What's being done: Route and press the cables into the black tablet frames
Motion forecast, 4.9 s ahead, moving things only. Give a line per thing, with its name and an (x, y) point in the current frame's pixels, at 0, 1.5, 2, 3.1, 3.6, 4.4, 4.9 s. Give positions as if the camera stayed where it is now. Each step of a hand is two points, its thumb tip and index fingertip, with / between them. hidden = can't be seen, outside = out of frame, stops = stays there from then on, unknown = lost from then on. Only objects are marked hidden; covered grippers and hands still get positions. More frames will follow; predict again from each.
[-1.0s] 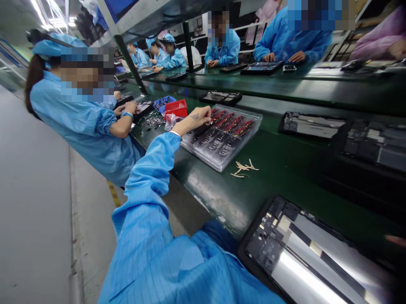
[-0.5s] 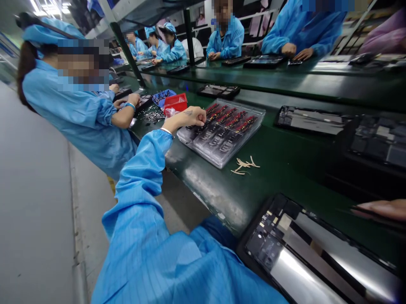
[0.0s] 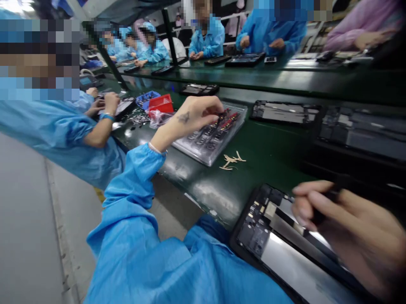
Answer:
black tweezers: (330, 196) (325, 190) (346, 187) outside outside outside (393, 211)
black flex cable: (221, 117) (299, 184) (311, 182) (357, 216) (359, 213) (363, 208) (346, 201)
left hand: (216, 119)/(220, 117) (229, 151)/(229, 155) (333, 180)/(302, 186) (368, 192)/(343, 190) (213, 218)/(217, 219) (339, 205)/(304, 198) (366, 189)/(356, 191)
right hand: (298, 189)/(289, 194) (303, 189)/(293, 191) (315, 184)/(305, 182) (342, 200)/(339, 210) unknown

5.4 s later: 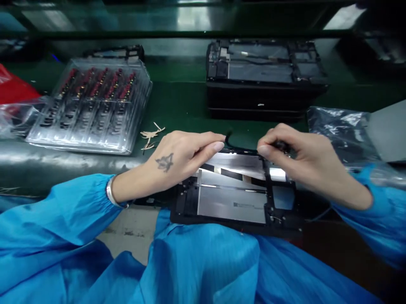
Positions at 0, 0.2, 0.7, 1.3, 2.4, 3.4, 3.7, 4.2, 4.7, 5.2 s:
black tablet frame: (236, 191) (236, 191) (236, 191) (236, 191) (236, 191) (236, 191) (231, 184) (236, 178) hidden (316, 145)
black tweezers: (282, 148) (281, 159) (278, 155) (278, 155) (275, 156) (398, 161) (264, 239) (252, 220) outside outside
black flex cable: (241, 148) (245, 159) (246, 158) (247, 158) (249, 157) (267, 160) (267, 160) (261, 147) hidden hidden
left hand: (222, 145)/(227, 140) (226, 146)/(228, 145) (227, 165)/(231, 158) (228, 167)/(227, 163) (224, 162)/(238, 157) (245, 160)/(257, 158) (243, 147)/(246, 149) (255, 144)/(247, 146) (275, 93)/(272, 109) (264, 100)/(221, 139)
right hand: (256, 148)/(260, 154) (265, 160)/(263, 163) (261, 157)/(263, 160) (262, 158)/(262, 160) (261, 158)/(264, 162) (330, 139)/(299, 145) (293, 246)/(222, 218) (233, 218)/(221, 206) (382, 177)/outside (344, 164)/(342, 136)

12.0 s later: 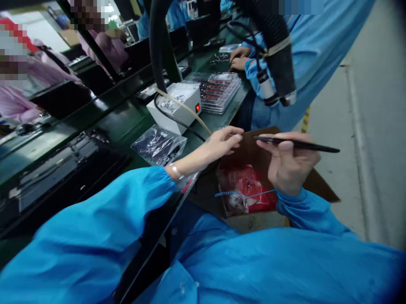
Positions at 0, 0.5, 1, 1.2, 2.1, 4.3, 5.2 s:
black tweezers: (297, 144) (297, 122) (57, 211) (78, 206) (78, 206) outside outside
left hand: (242, 135)/(247, 135) (224, 134)/(231, 124) (83, 242)/(97, 226) (85, 243)/(102, 228) (85, 243)/(101, 229) outside outside
right hand: (286, 139)/(283, 136) (305, 121)/(294, 131) (47, 233)/(67, 220) (71, 221)/(84, 215) (75, 221)/(87, 218) outside outside

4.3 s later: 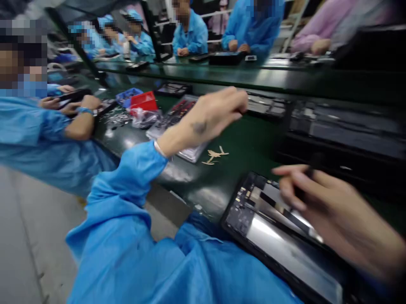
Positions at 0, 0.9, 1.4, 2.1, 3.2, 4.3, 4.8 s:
black tweezers: (312, 167) (322, 178) (326, 172) (358, 165) (383, 185) hidden outside
black flex cable: (244, 112) (293, 183) (290, 170) (314, 156) (329, 188) hidden (335, 174)
left hand: (233, 116)/(236, 119) (286, 170)/(274, 169) (224, 142)/(220, 144) (328, 160)/(304, 172) (331, 166)/(308, 168) (220, 219)/(219, 209) (323, 177)/(294, 180)
right hand: (288, 173)/(272, 180) (292, 173)/(286, 177) (291, 170)/(288, 174) (312, 163)/(302, 159) (323, 176)/(319, 178) unknown

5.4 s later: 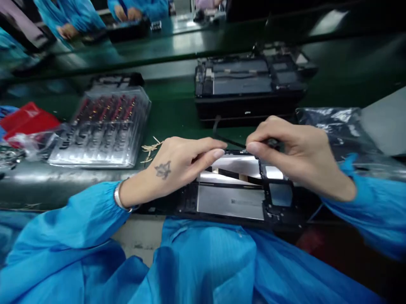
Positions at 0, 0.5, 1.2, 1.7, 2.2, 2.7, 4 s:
black tweezers: (273, 144) (275, 160) (271, 155) (271, 154) (276, 152) (270, 156) (267, 223)
black flex cable: (227, 140) (242, 161) (242, 160) (242, 160) (246, 159) stops
left hand: (220, 152)/(224, 148) (223, 156)/(221, 161) (225, 166)/(227, 163) (225, 164)/(227, 163) (222, 163)/(233, 157) (222, 164)/(233, 157) (238, 147)/(240, 150)
right hand: (247, 147)/(249, 153) (260, 162)/(260, 166) (256, 158)/(258, 163) (256, 158)/(256, 161) (255, 156)/(261, 161) (257, 158)/(266, 164) (272, 226)/(213, 222)

